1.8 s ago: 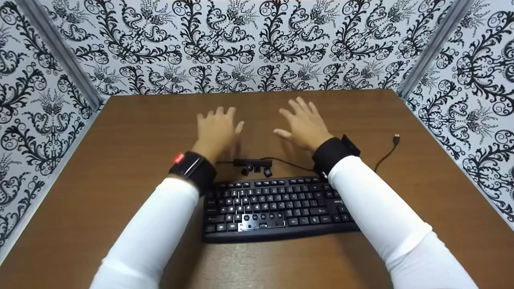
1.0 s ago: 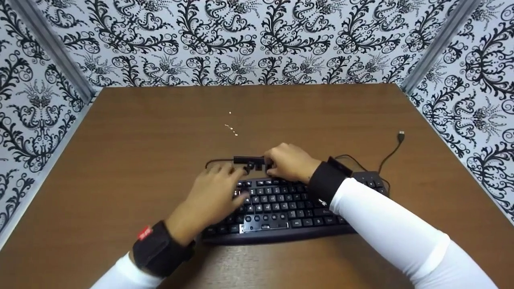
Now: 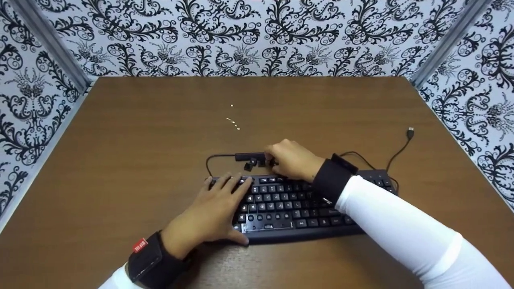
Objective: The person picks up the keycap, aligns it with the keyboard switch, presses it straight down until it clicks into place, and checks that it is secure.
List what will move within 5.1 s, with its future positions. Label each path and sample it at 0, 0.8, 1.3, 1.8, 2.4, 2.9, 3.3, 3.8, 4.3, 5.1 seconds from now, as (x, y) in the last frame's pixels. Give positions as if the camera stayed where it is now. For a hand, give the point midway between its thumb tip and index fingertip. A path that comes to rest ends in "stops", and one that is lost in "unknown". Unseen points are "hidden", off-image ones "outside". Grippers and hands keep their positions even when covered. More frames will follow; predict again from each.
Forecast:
small black keycap: (273, 163) (283, 205) (282, 214) (281, 216) (281, 215) (280, 215) (281, 215) (279, 215) (279, 215) hidden
right hand: (272, 167) (279, 208) (278, 218) stops

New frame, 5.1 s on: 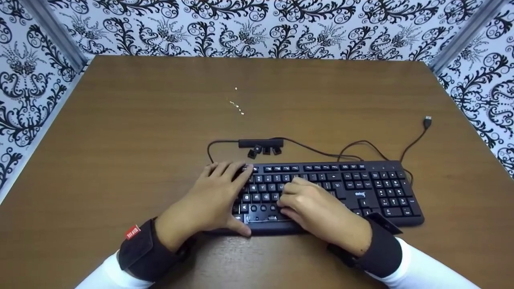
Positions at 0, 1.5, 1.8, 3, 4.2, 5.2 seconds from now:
right hand: (281, 212) (289, 158) (281, 156) (276, 152) (283, 154) (279, 156)

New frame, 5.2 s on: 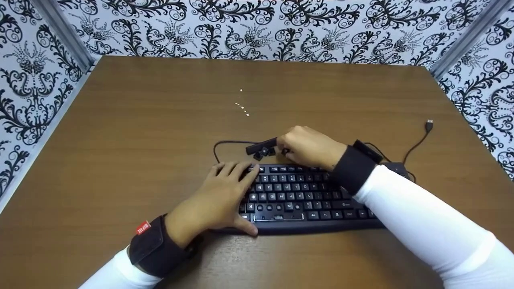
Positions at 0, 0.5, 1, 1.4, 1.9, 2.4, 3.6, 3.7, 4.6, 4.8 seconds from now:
small black keycap: (285, 151) (275, 172) (269, 201) (268, 208) (269, 209) (269, 208) hidden hidden (270, 207) (270, 207)
right hand: (284, 157) (274, 177) (271, 204) (270, 210) (270, 212) (270, 211) (267, 211) (267, 211) (272, 156) (269, 155)

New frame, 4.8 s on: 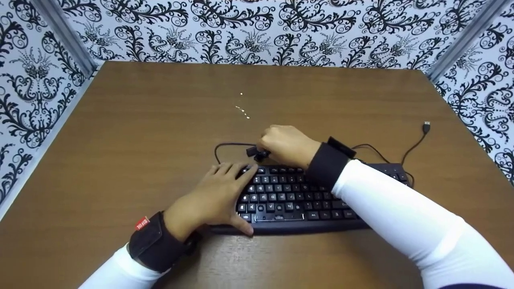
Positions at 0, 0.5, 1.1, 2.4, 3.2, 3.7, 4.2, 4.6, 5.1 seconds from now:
small black keycap: (266, 153) (266, 154) (268, 156) (277, 178) (281, 205) stops
right hand: (270, 157) (270, 158) (269, 159) (277, 181) (283, 205) (281, 214) stops

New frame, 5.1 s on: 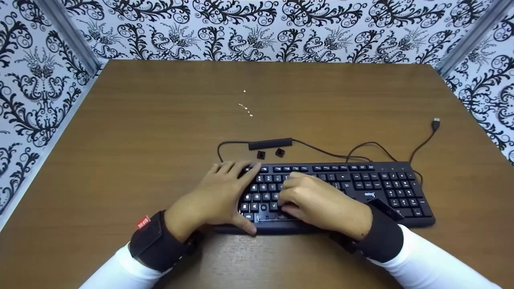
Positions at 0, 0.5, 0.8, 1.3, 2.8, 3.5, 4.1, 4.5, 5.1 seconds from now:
small black keycap: (279, 153) (279, 153) (279, 153) (279, 153) (280, 151) (286, 157) (296, 173) (297, 176) (299, 179)
right hand: (282, 211) (282, 211) (282, 211) (283, 208) (281, 156) (286, 162) (296, 178) (299, 179) (298, 183)

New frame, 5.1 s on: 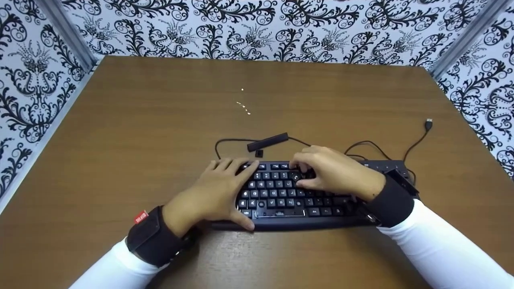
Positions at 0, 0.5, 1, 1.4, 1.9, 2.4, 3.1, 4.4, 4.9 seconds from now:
small black keycap: (296, 177) (297, 175) (297, 174) (297, 175) (297, 175) (298, 176) (303, 197) (298, 201) (299, 202)
right hand: (295, 180) (295, 180) (292, 179) (292, 182) (292, 181) (296, 180) (305, 200) (298, 204) (299, 205)

